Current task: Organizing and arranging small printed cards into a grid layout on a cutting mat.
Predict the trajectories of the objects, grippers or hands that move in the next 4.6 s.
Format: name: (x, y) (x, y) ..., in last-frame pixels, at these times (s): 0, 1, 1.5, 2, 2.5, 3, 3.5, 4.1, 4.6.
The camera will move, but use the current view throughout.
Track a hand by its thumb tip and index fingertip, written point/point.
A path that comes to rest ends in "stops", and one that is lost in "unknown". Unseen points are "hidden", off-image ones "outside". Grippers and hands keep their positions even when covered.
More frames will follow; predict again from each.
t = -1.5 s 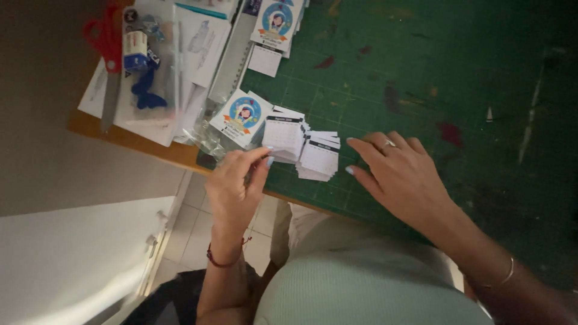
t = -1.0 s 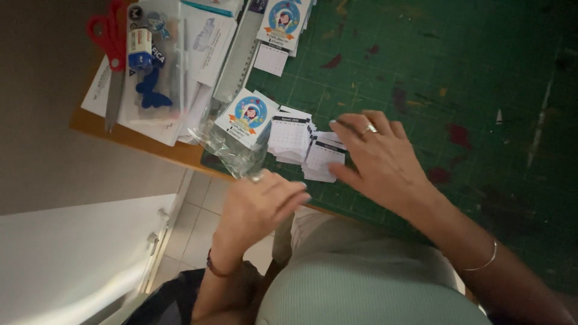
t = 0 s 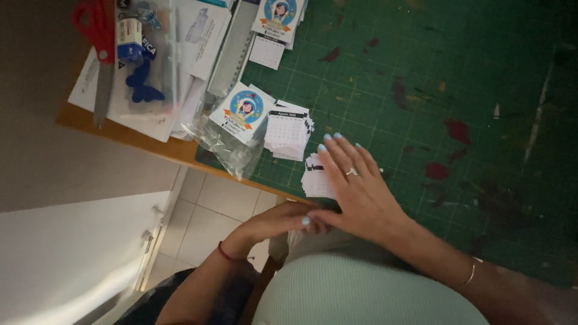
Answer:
stack of small calendar cards: (319, 176) (405, 186) (442, 187) (446, 190) (442, 187) (441, 178) (434, 180) (428, 178) (442, 186)
left hand: (314, 217)/(330, 219) (410, 191)/(419, 181) (441, 199)/(435, 193) (465, 204)/(479, 197) (468, 201)/(487, 187) (458, 190)/(472, 179) (456, 198)/(462, 180) (443, 181)/(455, 169) (454, 197)/(468, 185)
right hand: (316, 215)/(318, 151) (408, 191)/(405, 164) (427, 210)/(464, 163) (431, 203)/(459, 165) (427, 201)/(460, 161) (436, 203)/(483, 154) (462, 185)/(475, 185) (544, 216)/(551, 210) (553, 218)/(577, 211)

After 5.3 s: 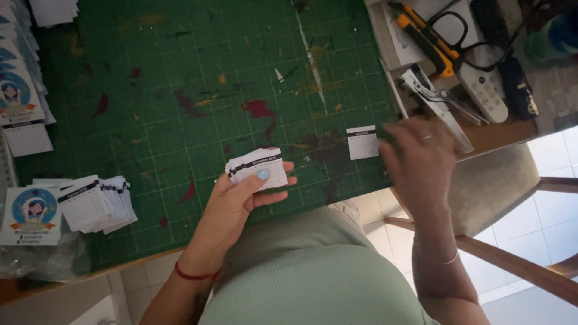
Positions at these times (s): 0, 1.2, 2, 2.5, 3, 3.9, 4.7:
stack of small calendar cards: (257, 169) (271, 169) (279, 169) (285, 170) (284, 166) (283, 160) (283, 158)
small white calendar card: hidden hidden hidden (300, 176) (328, 142) (349, 45) (342, 42)
left hand: (262, 173)/(276, 153) (277, 177)/(293, 156) (285, 175)/(300, 156) (303, 177)/(304, 153) (299, 173)/(303, 149) (288, 166)/(301, 147) (292, 165)/(293, 141)
right hand: (385, 142)/(391, 129) (376, 159)/(369, 141) (365, 162)/(361, 135) (311, 168)/(316, 149) (349, 132)/(347, 127) (359, 31)/(364, 31) (320, 110)/(318, 107)

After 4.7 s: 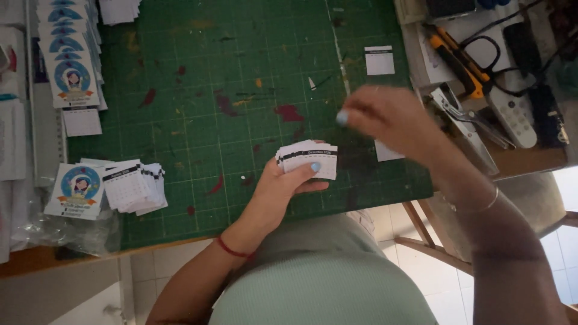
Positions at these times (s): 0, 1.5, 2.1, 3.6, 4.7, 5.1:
stack of small calendar cards: (308, 161) (275, 144) (273, 143) (262, 152) (266, 155) (268, 152)
small white calendar card: hidden (305, 114) (305, 114) (305, 114) (296, 66) (303, 65)
left hand: (317, 167)/(318, 145) (289, 147)/(295, 126) (287, 145)/(293, 125) (271, 156)/(278, 130) (274, 164)/(282, 133) (275, 166)/(286, 134)
right hand: (347, 117)/(345, 115) (341, 47)/(344, 50) (337, 50)/(343, 37) (329, 76)/(326, 51) (307, 113)/(304, 75) (311, 112)/(303, 75)

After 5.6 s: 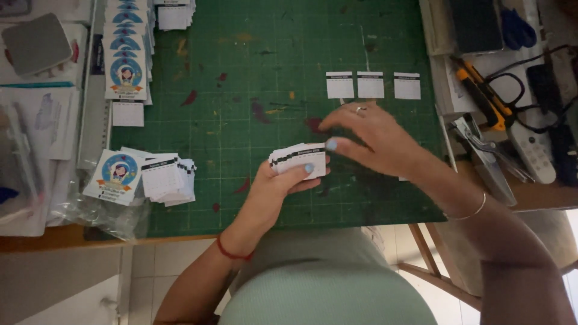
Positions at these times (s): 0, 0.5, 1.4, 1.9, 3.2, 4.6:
stack of small calendar cards: (299, 161) (286, 159) (284, 160) (302, 161) (307, 175) (289, 177)
small white calendar card: hidden (319, 129) (308, 86) stops
small white calendar card: hidden hidden hidden hidden (386, 163) (371, 168)
left hand: (312, 170)/(314, 148) (300, 162)/(302, 144) (288, 164)/(299, 141) (310, 166)/(315, 147) (327, 178)/(326, 165) (309, 178)/(310, 164)
right hand: (328, 144)/(321, 127) (332, 121)/(328, 124) (312, 73)/(310, 71) (330, 101)/(328, 97) (398, 160)/(397, 160) (368, 151)/(361, 151)

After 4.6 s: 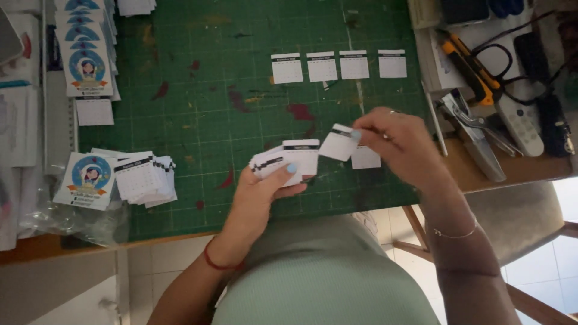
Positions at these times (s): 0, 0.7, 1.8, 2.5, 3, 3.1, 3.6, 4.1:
stack of small calendar cards: (276, 167) (267, 165) (261, 171) (229, 174) (236, 174) (238, 174) (216, 175) (198, 177)
small white calendar card: (340, 143) (328, 154) (312, 164) stops
small white calendar card: hidden hidden hidden hidden hidden (267, 166) (285, 142) (259, 160)
left hand: (296, 167)/(297, 152) (287, 167)/(287, 151) (280, 171)/(280, 153) (247, 176)/(243, 162) (254, 175)/(252, 159) (257, 176)/(255, 155) (238, 177)/(232, 154) (217, 177)/(206, 157)
right hand: (357, 134)/(350, 135) (335, 136)/(341, 126) (310, 143)/(309, 146) (297, 148)/(305, 146) (289, 148)/(290, 137) (280, 157)/(282, 148) (299, 131)/(286, 129) (254, 151)/(255, 145)

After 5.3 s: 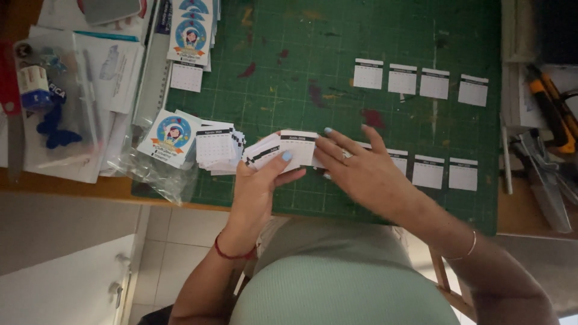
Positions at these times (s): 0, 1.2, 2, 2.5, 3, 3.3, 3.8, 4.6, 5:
stack of small calendar cards: (270, 153) (305, 158) (320, 164) (325, 164) (332, 165) (332, 173) (330, 176) (358, 172) (359, 170)
small white calendar card: (321, 158) hidden (327, 144) stops
small white calendar card: hidden (346, 136) (364, 120) stops
small white calendar card: hidden hidden hidden hidden (355, 170) (363, 182) (400, 139) (381, 88) (372, 96)
left hand: (291, 154)/(285, 134) (326, 162)/(326, 139) (327, 171)/(337, 143) (338, 172)/(342, 146) (348, 174)/(350, 151) (356, 185)/(358, 160) (342, 182)/(345, 160) (353, 172)/(368, 161) (356, 169)/(370, 159)
right hand: (330, 171)/(316, 150) (368, 128)/(360, 123) (371, 109)/(373, 104) (372, 114)/(372, 109) (363, 158)/(364, 160) (378, 174)/(375, 171) (420, 135)/(409, 131) (401, 82)/(394, 77) (392, 93)/(383, 87)

